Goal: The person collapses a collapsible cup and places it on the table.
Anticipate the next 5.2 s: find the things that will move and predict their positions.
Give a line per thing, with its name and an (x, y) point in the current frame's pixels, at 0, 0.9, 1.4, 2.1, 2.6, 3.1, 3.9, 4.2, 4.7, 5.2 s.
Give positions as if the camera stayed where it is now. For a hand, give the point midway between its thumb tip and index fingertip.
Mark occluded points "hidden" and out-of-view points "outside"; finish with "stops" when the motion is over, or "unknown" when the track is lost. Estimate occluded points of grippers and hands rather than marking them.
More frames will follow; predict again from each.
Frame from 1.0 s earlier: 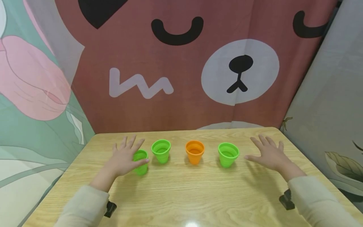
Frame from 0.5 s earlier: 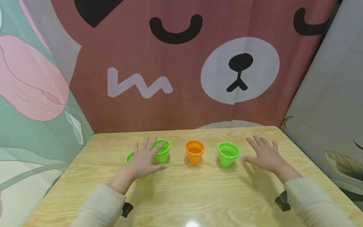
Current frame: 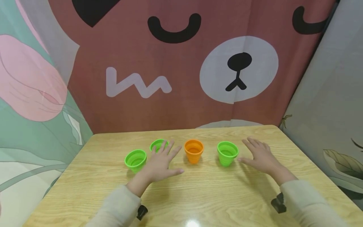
green collapsible cup: (227, 154) (227, 154) (227, 154) (227, 154) (228, 157) (228, 161) (219, 169) (215, 169) (205, 174) (203, 175)
left hand: (184, 157) (215, 164) unknown
right hand: (243, 149) (237, 154) (237, 155) (237, 156) (238, 156) (237, 158) (226, 160) (222, 160) (215, 166) (213, 166)

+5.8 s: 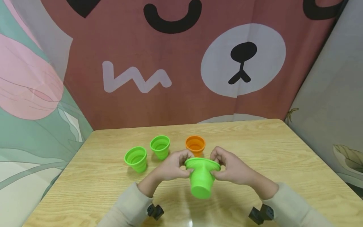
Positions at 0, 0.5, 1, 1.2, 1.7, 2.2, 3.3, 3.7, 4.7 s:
green collapsible cup: (202, 177) (201, 168) (200, 172) (202, 175) (202, 175) (205, 165) (204, 173) (205, 165) (204, 162)
left hand: (194, 169) (194, 162) (197, 163) (198, 166) (199, 164) (195, 155) (200, 162) (197, 157) (189, 162)
right hand: (213, 168) (212, 162) (209, 165) (208, 165) (210, 163) (216, 154) (213, 158) (217, 151) (217, 152)

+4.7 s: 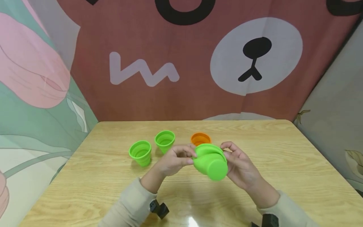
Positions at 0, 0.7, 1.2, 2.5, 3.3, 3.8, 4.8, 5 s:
green collapsible cup: (211, 161) (205, 161) (208, 162) (207, 164) (205, 164) (207, 165) (204, 162) (202, 161)
left hand: (195, 161) (195, 155) (196, 155) (196, 155) (196, 157) (195, 159) (197, 152) (196, 151)

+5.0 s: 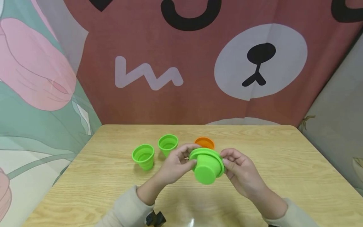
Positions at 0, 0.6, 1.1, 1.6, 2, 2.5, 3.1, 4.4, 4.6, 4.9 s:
green collapsible cup: (206, 165) (209, 168) (209, 167) (209, 172) (210, 174) (211, 171) (211, 176) (213, 173) stops
left hand: (200, 156) (200, 160) (203, 156) (204, 163) (207, 168) (207, 162) (209, 167) (211, 168) (212, 165) (212, 165)
right hand: (223, 159) (226, 160) (225, 166) (224, 172) stops

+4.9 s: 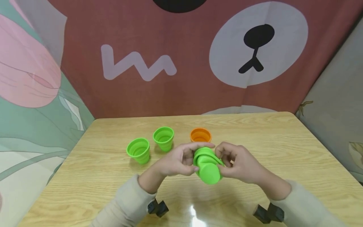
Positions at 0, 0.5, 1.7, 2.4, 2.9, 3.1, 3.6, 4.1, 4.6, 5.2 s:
green collapsible cup: (208, 165) (207, 169) (206, 166) (204, 170) stops
left hand: (208, 158) (206, 161) (205, 160) (200, 168) (199, 167) (198, 166) stops
right hand: (219, 164) (220, 167) (213, 168) (215, 174) (213, 172) (214, 173) (214, 173) (214, 174) (214, 171) (213, 170)

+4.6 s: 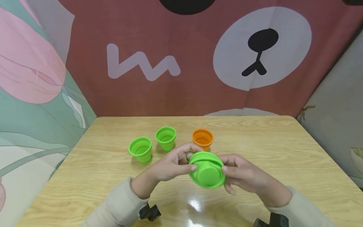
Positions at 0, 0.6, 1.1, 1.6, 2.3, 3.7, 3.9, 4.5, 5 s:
green collapsible cup: (207, 170) (206, 170) (205, 166) (204, 161) (206, 156) (206, 159) stops
left hand: (203, 162) (202, 163) (200, 161) (200, 155) (200, 155) (199, 159) stops
right hand: (217, 171) (217, 171) (218, 168) (216, 160) (218, 153) (217, 156) (217, 158) (213, 161) (216, 161)

